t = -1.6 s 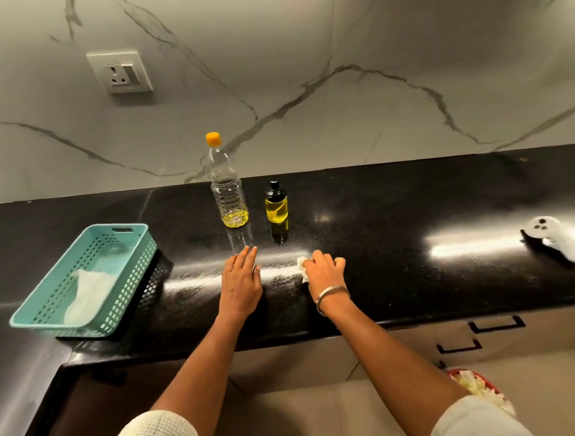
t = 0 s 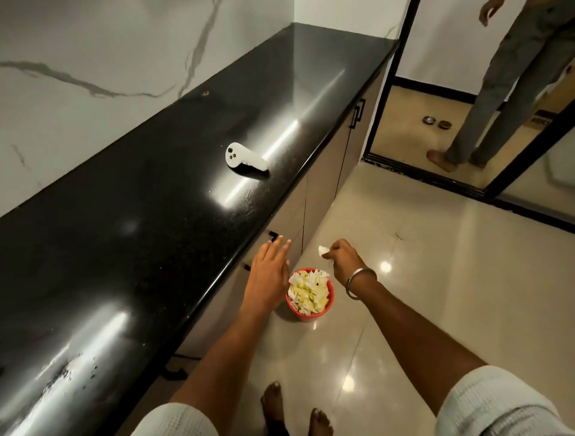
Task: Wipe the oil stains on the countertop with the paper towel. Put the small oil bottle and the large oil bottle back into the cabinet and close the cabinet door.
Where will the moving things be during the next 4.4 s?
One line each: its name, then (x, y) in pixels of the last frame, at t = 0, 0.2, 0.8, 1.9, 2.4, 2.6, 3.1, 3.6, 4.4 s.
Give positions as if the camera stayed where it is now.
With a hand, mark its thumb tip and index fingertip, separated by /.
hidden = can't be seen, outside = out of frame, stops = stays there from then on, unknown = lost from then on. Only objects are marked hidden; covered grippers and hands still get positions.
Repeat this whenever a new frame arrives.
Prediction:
left hand: (285, 262)/(286, 240) (286, 250)/(289, 230) (286, 237)/(291, 220) outside outside outside outside outside outside
right hand: (333, 261)/(326, 257) (331, 254)/(326, 249) (345, 239)/(334, 235) outside outside outside outside outside outside

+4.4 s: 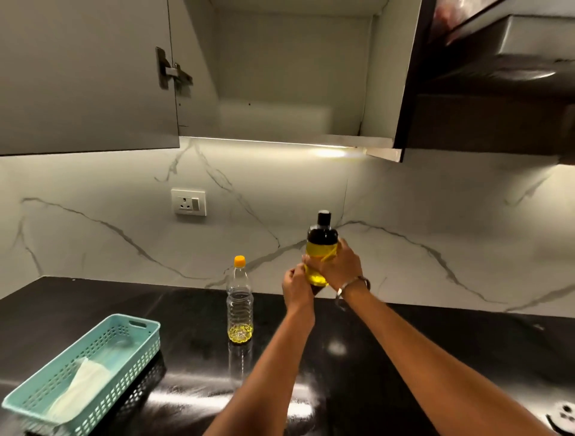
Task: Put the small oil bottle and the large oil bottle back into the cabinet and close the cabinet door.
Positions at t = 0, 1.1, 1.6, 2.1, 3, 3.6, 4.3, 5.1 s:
small oil bottle with black cap: (321, 251) (332, 98) (327, 85) (325, 105) (333, 110) stops
left hand: (304, 264)/(311, 268) (310, 117)/(314, 121) (310, 94)/(310, 99) (316, 114)/(317, 111) (315, 119)/(311, 116) (282, 157)/(286, 142) (209, 301)/(211, 291) (203, 355)/(210, 345)
right hand: (302, 255)/(322, 242) (306, 101)/(328, 97) (307, 85)/(327, 82) (321, 108)/(321, 108) (312, 102)/(341, 102) (295, 139)/(300, 120) (246, 294)/(255, 281) (226, 314)/(250, 297)

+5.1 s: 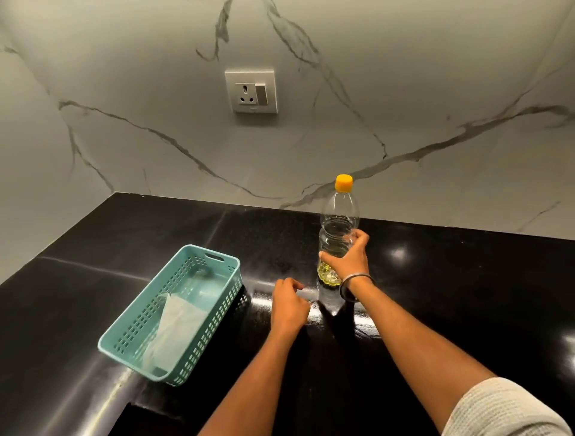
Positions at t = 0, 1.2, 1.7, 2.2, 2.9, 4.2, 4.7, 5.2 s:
large clear oil bottle with yellow cap: (338, 234) hidden hidden outside outside hidden hidden hidden

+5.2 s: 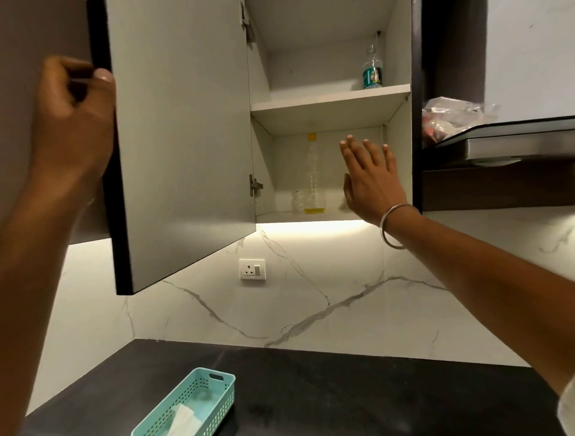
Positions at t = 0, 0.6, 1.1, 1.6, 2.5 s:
brown cabinet door with white inner face: (184, 121) (316, 125) (336, 128) (333, 132) (323, 140)
left hand: (97, 63)/(101, 73) (365, 129)/(338, 104) (358, 194)/(347, 165) (329, 198)/(323, 173) (313, 197)/(309, 172)
right hand: (346, 175)/(345, 141) (397, 52)/(387, 36) (391, 145)/(396, 105) (376, 162)/(386, 130) (364, 208)/(376, 175)

